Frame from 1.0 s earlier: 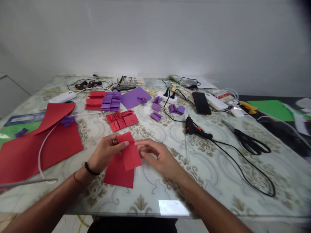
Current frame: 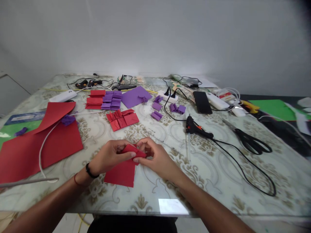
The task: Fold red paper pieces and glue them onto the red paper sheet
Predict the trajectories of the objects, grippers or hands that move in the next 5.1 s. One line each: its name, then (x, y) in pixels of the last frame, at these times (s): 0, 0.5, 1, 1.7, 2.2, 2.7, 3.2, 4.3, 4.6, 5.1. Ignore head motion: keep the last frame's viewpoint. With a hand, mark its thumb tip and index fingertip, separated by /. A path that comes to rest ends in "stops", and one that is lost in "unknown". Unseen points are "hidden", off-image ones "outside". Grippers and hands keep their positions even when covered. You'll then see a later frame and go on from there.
small folded red paper piece: (133, 153) (136, 158) (136, 155) (133, 151) (129, 148) (131, 146) (130, 150) (132, 152) (131, 149) (130, 149)
left hand: (136, 154)/(137, 154) (136, 155)/(133, 159) (136, 154)/(122, 161) (134, 154)/(120, 157) (132, 145)/(133, 151) (134, 149)/(134, 155) (134, 152)/(135, 154) (135, 151)/(122, 159) (134, 148)/(126, 157) (134, 149)/(131, 156)
right hand: (134, 159)/(137, 148) (136, 152)/(138, 157) (137, 151)/(136, 154) (136, 151)/(140, 160) (132, 148)/(138, 156) (138, 145)/(140, 154) (136, 148)/(137, 153) (137, 148)/(138, 152) (137, 147)/(140, 157) (136, 147)/(142, 157)

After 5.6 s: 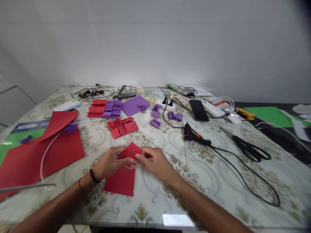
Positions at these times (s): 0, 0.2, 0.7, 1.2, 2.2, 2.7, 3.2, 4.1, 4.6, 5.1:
left hand: (136, 159)/(135, 159) (133, 152)/(135, 160) (130, 147)/(134, 161) (134, 153)/(135, 155) (127, 146)/(131, 154) (133, 155)/(133, 159) (133, 156)/(130, 147) (132, 156)/(127, 159) (132, 155)/(126, 146) (132, 155)/(126, 140)
right hand: (136, 155)/(144, 163) (136, 154)/(141, 162) (135, 159)/(132, 147) (140, 150)/(137, 142) (141, 154)/(136, 157) (135, 159)/(135, 158) (138, 154)/(137, 155) (139, 152)/(142, 155) (139, 153)/(144, 148) (138, 153)/(142, 148)

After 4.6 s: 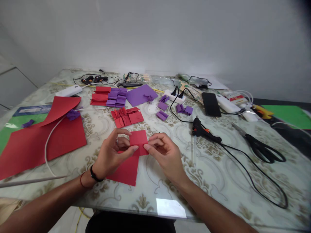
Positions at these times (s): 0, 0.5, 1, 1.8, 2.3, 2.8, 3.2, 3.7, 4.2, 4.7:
small folded red paper piece: (138, 143) (138, 143) (135, 144) (136, 149) (135, 152) (134, 148) (135, 149) (136, 150) (136, 149) (137, 147)
left hand: (137, 147)/(131, 137) (137, 147)/(131, 131) (140, 149)/(140, 148) (141, 152)/(137, 154) (140, 154)/(138, 160) (139, 147)/(137, 151) (140, 149)/(135, 152) (140, 149)/(134, 151) (139, 146)/(134, 153) (136, 143)/(135, 151)
right hand: (145, 145)/(150, 141) (144, 145)/(148, 140) (143, 146)/(142, 146) (143, 147)/(144, 152) (142, 149)/(144, 155) (140, 148)/(145, 154) (137, 153)/(140, 158) (137, 154)/(139, 159) (137, 154)/(141, 159) (139, 149)/(143, 153)

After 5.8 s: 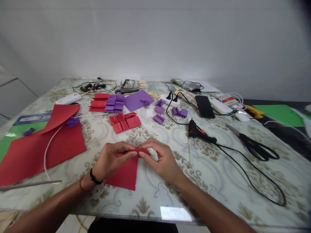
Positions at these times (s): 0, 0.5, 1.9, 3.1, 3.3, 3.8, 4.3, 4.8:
small folded red paper piece: (137, 152) (136, 155) (134, 153) (130, 150) (131, 151) (132, 157) (135, 158) (136, 154)
left hand: (137, 153)/(138, 150) (137, 155)/(138, 157) (134, 152)/(121, 159) (134, 148)/(134, 149) (136, 151)/(133, 153) (136, 155)/(131, 159) (137, 152)/(132, 162) (138, 156)/(133, 157)
right hand: (140, 152)/(140, 153) (139, 154)/(138, 156) (138, 152)/(143, 158) (135, 163)/(133, 159) (136, 159)/(138, 158) (136, 154)/(141, 158) (137, 155)/(141, 150) (138, 150)/(140, 149)

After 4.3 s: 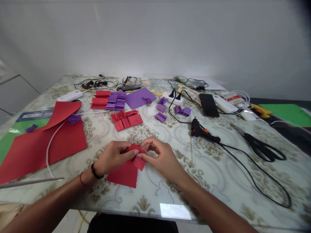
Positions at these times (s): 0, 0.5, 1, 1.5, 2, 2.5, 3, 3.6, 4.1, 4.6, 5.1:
small folded red paper piece: (137, 156) (137, 152) (138, 151) (138, 155) (137, 159) (134, 150) (134, 149) (134, 147) (135, 147) (137, 154) (138, 161)
left hand: (138, 150)/(133, 160) (139, 154)/(134, 155) (139, 153)/(140, 155) (139, 151)/(139, 156) (137, 152)/(137, 158) (136, 144)/(135, 149) (136, 143)/(134, 149) (138, 146)/(134, 156) (138, 146)/(135, 155) (139, 154)/(131, 163) (140, 159)/(123, 164)
right hand: (139, 153)/(142, 148) (139, 148)/(142, 147) (139, 149)/(142, 155) (139, 154)/(146, 159) (138, 152)/(143, 159) unknown

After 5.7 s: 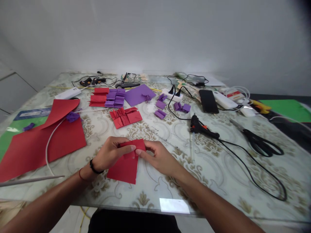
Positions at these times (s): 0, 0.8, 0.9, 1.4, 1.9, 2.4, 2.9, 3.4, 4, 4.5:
small folded red paper piece: (133, 147) (136, 145) (137, 146) (136, 150) (138, 152) (138, 148) (137, 144) (135, 145) (137, 153) (137, 157)
right hand: (136, 150)/(139, 156) (138, 148)/(143, 153) (138, 148)/(144, 155) (138, 146)/(143, 151) (138, 146)/(139, 149) (141, 142)/(144, 148) (147, 144)/(139, 146) (141, 143)/(142, 146) (139, 150)/(141, 153) (144, 158)/(147, 158)

